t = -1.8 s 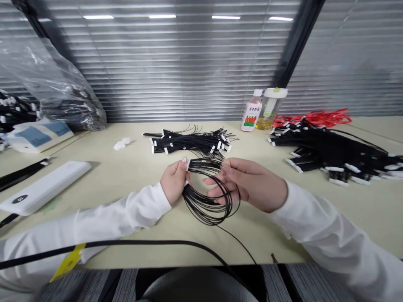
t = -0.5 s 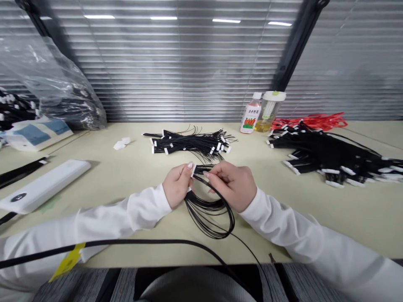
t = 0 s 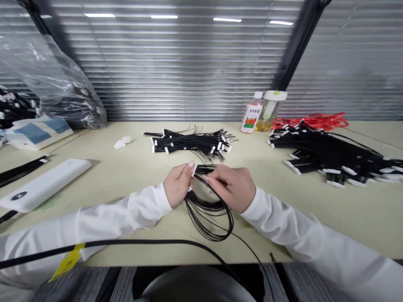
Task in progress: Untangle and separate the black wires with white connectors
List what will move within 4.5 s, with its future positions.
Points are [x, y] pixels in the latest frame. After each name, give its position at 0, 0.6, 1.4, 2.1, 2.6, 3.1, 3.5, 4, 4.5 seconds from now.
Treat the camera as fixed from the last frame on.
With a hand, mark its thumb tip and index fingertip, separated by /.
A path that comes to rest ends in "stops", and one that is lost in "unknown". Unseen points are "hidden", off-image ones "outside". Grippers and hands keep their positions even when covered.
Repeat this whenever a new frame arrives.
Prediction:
black wire harness with white connectors: [210, 205] [210, 206] [201, 182] [205, 187] [203, 179] [206, 195] [206, 200] [207, 201] [208, 201]
left hand: [194, 163]/[196, 183] [197, 165]/[196, 185] [177, 152]/[183, 166] [183, 155]/[186, 171] [176, 152]/[183, 166] [184, 156]/[188, 174] [188, 160]/[190, 179] [190, 162]/[191, 182] [191, 163]/[191, 182]
right hand: [209, 179]/[210, 183] [208, 181]/[206, 184] [202, 207]/[221, 206] [199, 215]/[208, 220] [243, 165]/[238, 155] [213, 167]/[210, 167] [207, 174]/[215, 184] [209, 174]/[218, 186] [210, 175]/[221, 188]

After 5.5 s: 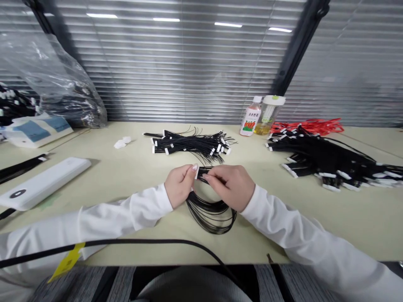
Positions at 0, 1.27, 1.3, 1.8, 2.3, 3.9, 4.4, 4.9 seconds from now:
black wire harness with white connectors: [212, 206] [374, 154] [374, 154] hidden hidden hidden hidden hidden
black wire harness with white connectors: hidden hidden hidden hidden [193, 144] [161, 21] [203, 148] [210, 160]
left hand: [197, 166]/[194, 184] [197, 171]/[196, 180] [196, 170]/[195, 178] [174, 147]/[168, 144] [175, 149]/[171, 145] unknown
right hand: [207, 177]/[211, 181] [341, 133]/[350, 132] [341, 132]/[357, 129] [241, 155]/[241, 141] [215, 153]/[212, 144] [202, 98]/[197, 101] [235, 158]/[241, 163] [250, 168]/[253, 169]

